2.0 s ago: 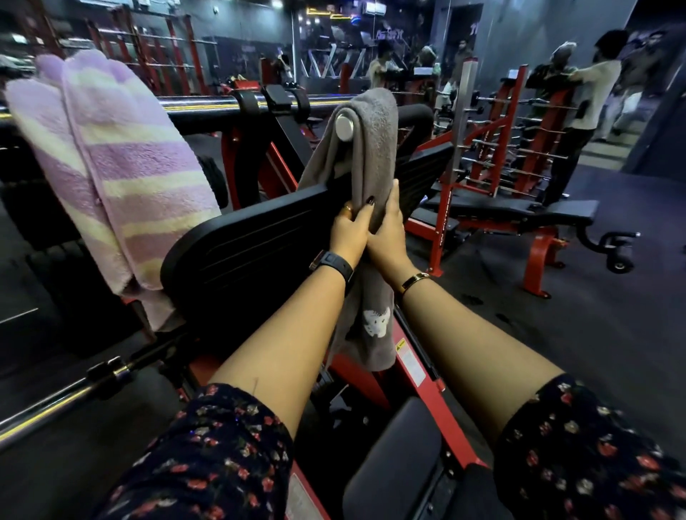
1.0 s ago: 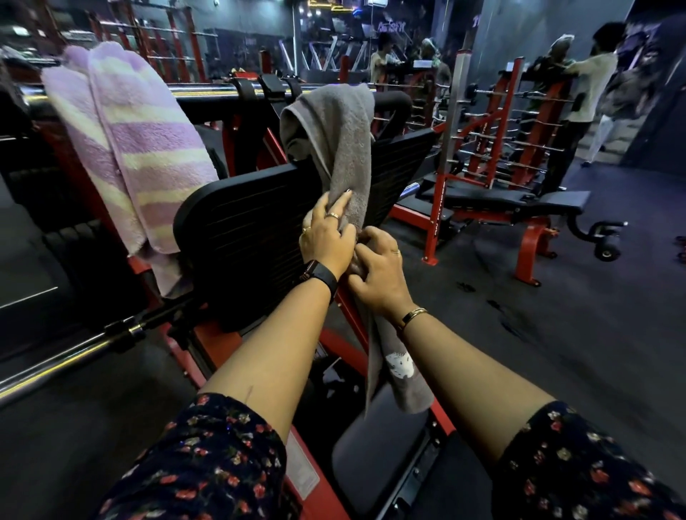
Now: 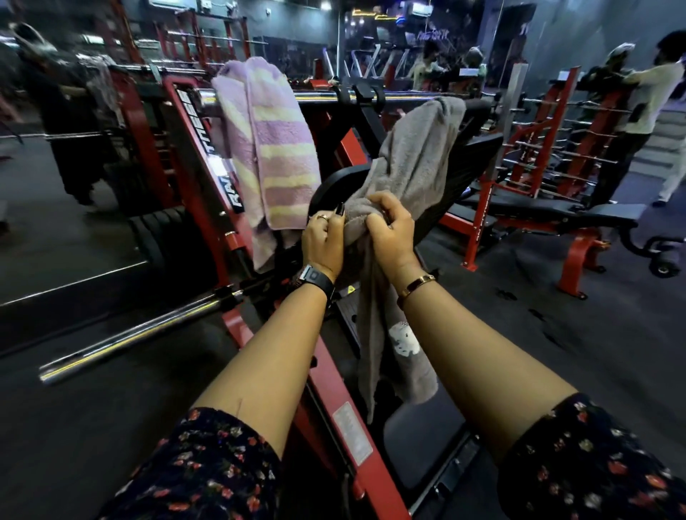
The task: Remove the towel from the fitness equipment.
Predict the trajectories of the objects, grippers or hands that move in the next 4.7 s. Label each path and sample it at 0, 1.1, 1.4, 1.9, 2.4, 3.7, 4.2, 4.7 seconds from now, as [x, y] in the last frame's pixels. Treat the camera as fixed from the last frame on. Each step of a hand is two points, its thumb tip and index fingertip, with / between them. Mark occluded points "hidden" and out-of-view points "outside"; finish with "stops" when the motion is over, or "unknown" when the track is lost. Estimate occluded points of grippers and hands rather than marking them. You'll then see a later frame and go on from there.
grey towel: [381, 231] [203, 277] [220, 256] [215, 224] [213, 234] [17, 317] outside outside
purple and cream striped towel: [268, 155] [268, 155] [250, 137] [262, 118] [269, 128] [88, 268] outside outside
left hand: [336, 209]/[343, 223] [209, 200]/[200, 187] [205, 173]/[197, 169] [204, 149]/[199, 143] [204, 156]/[196, 155] outside/[1, 199] outside outside
right hand: [366, 217]/[359, 205] [200, 177]/[198, 180] [222, 166]/[227, 164] [222, 132]/[255, 101] [250, 191]/[254, 163] [29, 198]/[16, 178] outside outside

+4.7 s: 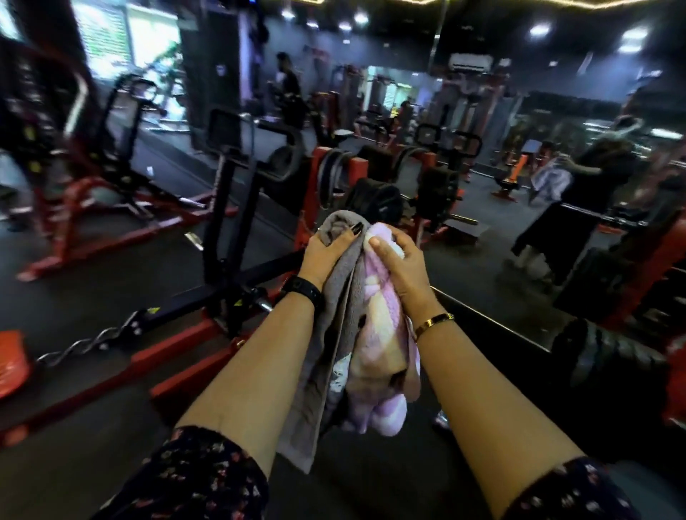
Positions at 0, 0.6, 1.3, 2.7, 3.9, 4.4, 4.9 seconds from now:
grey towel: [327, 338] [194, 441] outside hidden hidden hidden hidden
purple and cream striped towel: [381, 330] [263, 404] outside hidden hidden hidden hidden
left hand: [354, 231]/[350, 236] [173, 284]/[149, 285] outside unknown
right hand: [369, 242]/[374, 232] [198, 301]/[197, 263] outside unknown

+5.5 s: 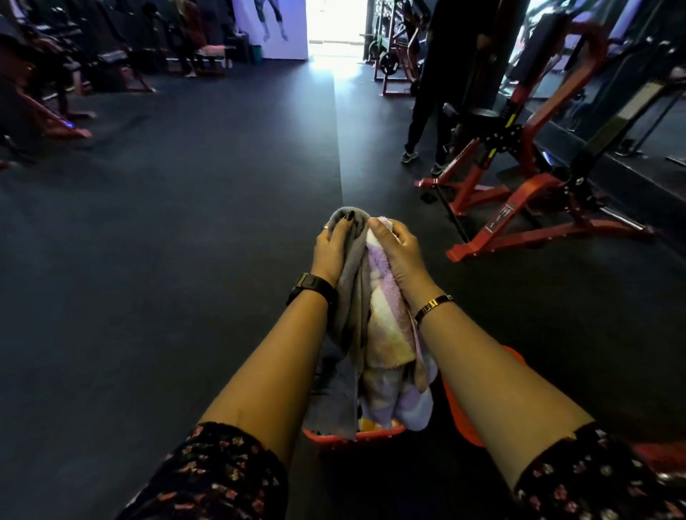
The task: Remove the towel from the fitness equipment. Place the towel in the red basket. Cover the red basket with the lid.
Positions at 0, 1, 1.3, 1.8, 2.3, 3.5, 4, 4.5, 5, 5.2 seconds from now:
grey towel: [343, 327] [357, 276] [345, 284] [345, 324] [344, 366] [338, 367] stops
purple and cream striped towel: [391, 327] [386, 261] [368, 272] [363, 323] [361, 366] [370, 364] stops
left hand: [347, 218]/[355, 224] [342, 221]/[347, 224] [330, 240]/[335, 242] [331, 290]/[333, 296] [338, 329]/[338, 335] [348, 270]/[349, 271] [396, 240]/[397, 243] [481, 259]/[477, 259] [495, 273]/[487, 276] [492, 285]/[482, 292]
right hand: [368, 218]/[369, 222] [361, 212]/[361, 220] [351, 233]/[352, 240] [354, 291]/[354, 295] [354, 331]/[357, 338] [391, 276]/[394, 275] [451, 249]/[452, 249] [546, 260]/[540, 261] [558, 277]/[555, 280] [551, 291]/[551, 296]

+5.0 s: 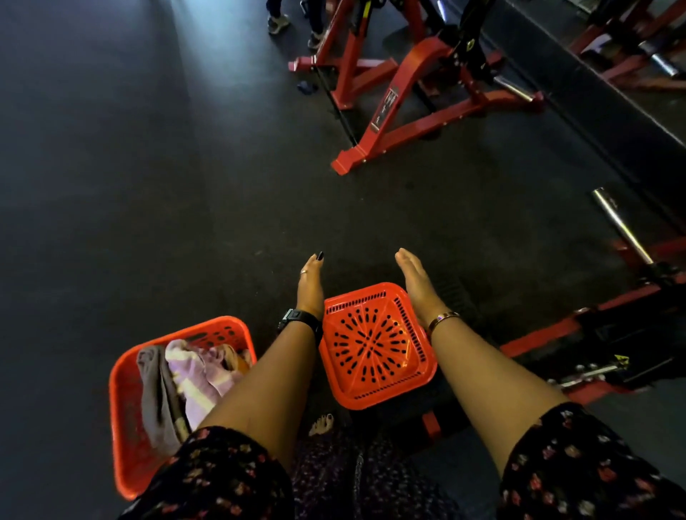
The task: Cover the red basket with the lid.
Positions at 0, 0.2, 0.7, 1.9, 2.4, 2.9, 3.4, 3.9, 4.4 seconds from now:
red perforated basket lid: [375, 345] [375, 345] [368, 330] [363, 343] [358, 314] [323, 300] [248, 325] [203, 368] [202, 387]
left hand: [316, 261]/[315, 258] [325, 267]/[322, 271] [339, 310]/[335, 321] [317, 329]/[311, 334] [281, 305]/[289, 306] [223, 310]/[235, 313] [106, 382]/[120, 355] [106, 394]/[106, 388] [131, 419]/[101, 392]
right hand: [397, 253]/[400, 249] [399, 261]/[403, 260] [397, 298]/[403, 295] [425, 317]/[418, 329] [430, 295]/[423, 300] [402, 284]/[393, 290] [321, 303]/[308, 306] [254, 338]/[253, 319] [249, 377]/[252, 340]

